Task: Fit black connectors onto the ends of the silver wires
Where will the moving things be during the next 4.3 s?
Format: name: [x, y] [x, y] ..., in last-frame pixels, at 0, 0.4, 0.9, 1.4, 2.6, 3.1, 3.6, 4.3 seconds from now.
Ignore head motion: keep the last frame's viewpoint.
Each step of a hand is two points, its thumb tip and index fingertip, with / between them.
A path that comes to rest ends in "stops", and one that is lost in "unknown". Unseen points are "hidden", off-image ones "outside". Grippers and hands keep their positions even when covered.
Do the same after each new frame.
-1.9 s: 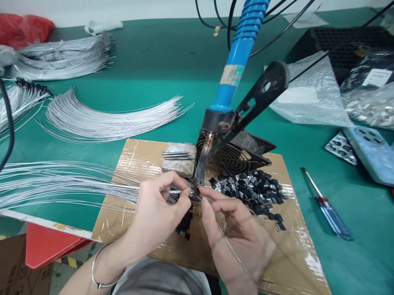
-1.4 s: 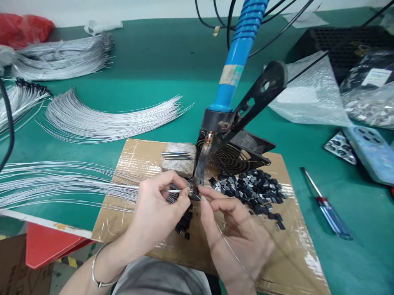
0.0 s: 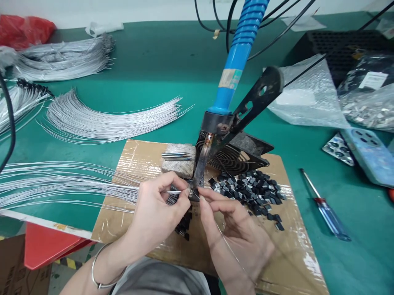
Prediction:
thin solder wire: [227, 243] [227, 243] [227, 243] [228, 243] [225, 239] [226, 241] [226, 241] [224, 251]
silver wire lead with black connector: [179, 193] [178, 193] [179, 193] [179, 193] [178, 193] [178, 193] [176, 196] [172, 219]
left hand: [189, 192]/[190, 197] [189, 192]/[190, 198] [188, 192]/[189, 197] [189, 192]/[189, 198] [187, 193]/[187, 199] [186, 193]/[188, 198] [185, 194]/[184, 200] [177, 218]/[176, 228]
right hand: [201, 204]/[204, 212] [201, 203]/[204, 211] [201, 204]/[204, 212] [201, 203]/[204, 210] [201, 201]/[203, 210] [201, 201]/[202, 208] [204, 202]/[206, 208] [194, 215]/[190, 225]

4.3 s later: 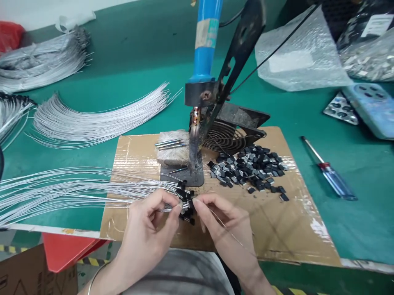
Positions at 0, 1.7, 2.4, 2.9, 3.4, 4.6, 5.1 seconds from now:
blue-handled screwdriver: [328, 171] [268, 195] [234, 204] [243, 208] [274, 197] [231, 204] [264, 193]
thin solder wire: [228, 230] [385, 270] [319, 252] [327, 258] [383, 263] [300, 234] [279, 232]
silver wire lead with black connector: [174, 208] [164, 199] [164, 200] [163, 200] [163, 197] [160, 197] [167, 195]
left hand: [178, 206]/[178, 216] [173, 198]/[172, 202] [172, 198]/[171, 203] [173, 197]/[172, 203] [171, 195]/[171, 200] [169, 195]/[169, 200] [176, 193]/[176, 197]
right hand: [195, 201]/[193, 210] [288, 215]/[292, 207] [253, 214]/[252, 211] [263, 220]/[263, 214] [284, 212]/[291, 206] [245, 212]/[244, 207] unknown

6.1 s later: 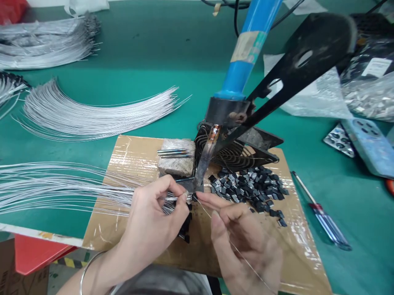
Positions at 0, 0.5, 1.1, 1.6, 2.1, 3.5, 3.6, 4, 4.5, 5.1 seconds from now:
thin solder wire: [240, 255] [236, 249] [235, 248] [236, 249] [237, 250] stops
left hand: [184, 196]/[184, 203] [186, 193]/[185, 202] [186, 192]/[186, 200] [187, 192]/[187, 201] [187, 193]/[185, 200] stops

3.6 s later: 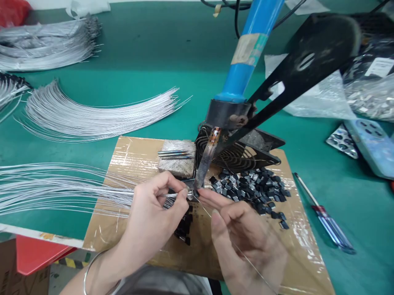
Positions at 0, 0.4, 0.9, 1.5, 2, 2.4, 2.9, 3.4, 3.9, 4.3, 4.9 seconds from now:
thin solder wire: [240, 251] [241, 251] [242, 252] [242, 252] [238, 248] [238, 248] [238, 248] [241, 252] [243, 256] [228, 264] [223, 278]
silver wire lead with black connector: [176, 195] [176, 194] [176, 195] [176, 194] [176, 194] [176, 194] [176, 193] [175, 193] [173, 213] [169, 226] [166, 235]
left hand: [186, 192]/[184, 199] [188, 190]/[185, 197] [188, 191]/[185, 198] [187, 192]/[184, 199] [187, 192]/[185, 197] [188, 190]/[185, 196] [187, 190]/[184, 197] [187, 190]/[184, 196] [181, 210]/[181, 219] [177, 224]/[178, 233] [169, 240]/[175, 246]

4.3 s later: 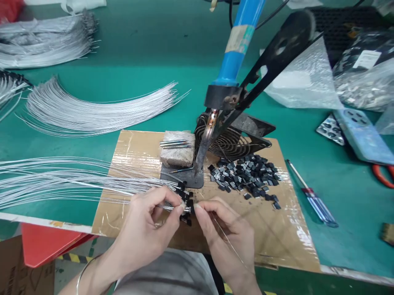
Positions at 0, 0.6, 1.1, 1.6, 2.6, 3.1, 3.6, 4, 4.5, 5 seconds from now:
thin solder wire: [225, 236] [222, 249] [214, 263] [212, 262] [215, 260] [215, 260] [217, 260] [222, 260] [228, 255] [241, 241]
silver wire lead with black connector: [172, 208] [169, 217] [165, 239] [164, 237] [164, 238] [164, 238] [165, 235] [166, 234] [173, 219] hidden
left hand: [179, 206]/[180, 214] [172, 220]/[178, 225] [166, 239]/[170, 247] [166, 237]/[169, 246] [166, 239]/[170, 249] [167, 239]/[171, 246] [169, 235]/[172, 243] [172, 234]/[172, 243] [164, 227]/[168, 210] [135, 200]/[142, 192]
right hand: [197, 208]/[193, 215] [192, 220]/[190, 232] [190, 240]/[188, 252] [187, 239]/[188, 257] [188, 236]/[188, 252] [187, 235]/[188, 253] [188, 233]/[189, 250] [189, 231]/[191, 253] [196, 223]/[195, 235] [228, 216]/[213, 212]

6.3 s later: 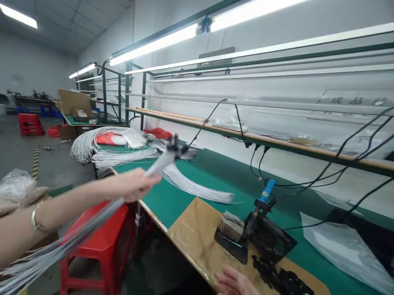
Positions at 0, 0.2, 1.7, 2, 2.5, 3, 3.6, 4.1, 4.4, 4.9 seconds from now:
bundle of silver wires with black connectors: [108, 209] [102, 280] [181, 270] [185, 269] [184, 278] [184, 282] [184, 282] [186, 288] [188, 289] [187, 292]
left hand: [164, 181]/[141, 190] [161, 244]/[138, 260] [190, 286]/outside [193, 287]/outside outside outside outside outside outside outside

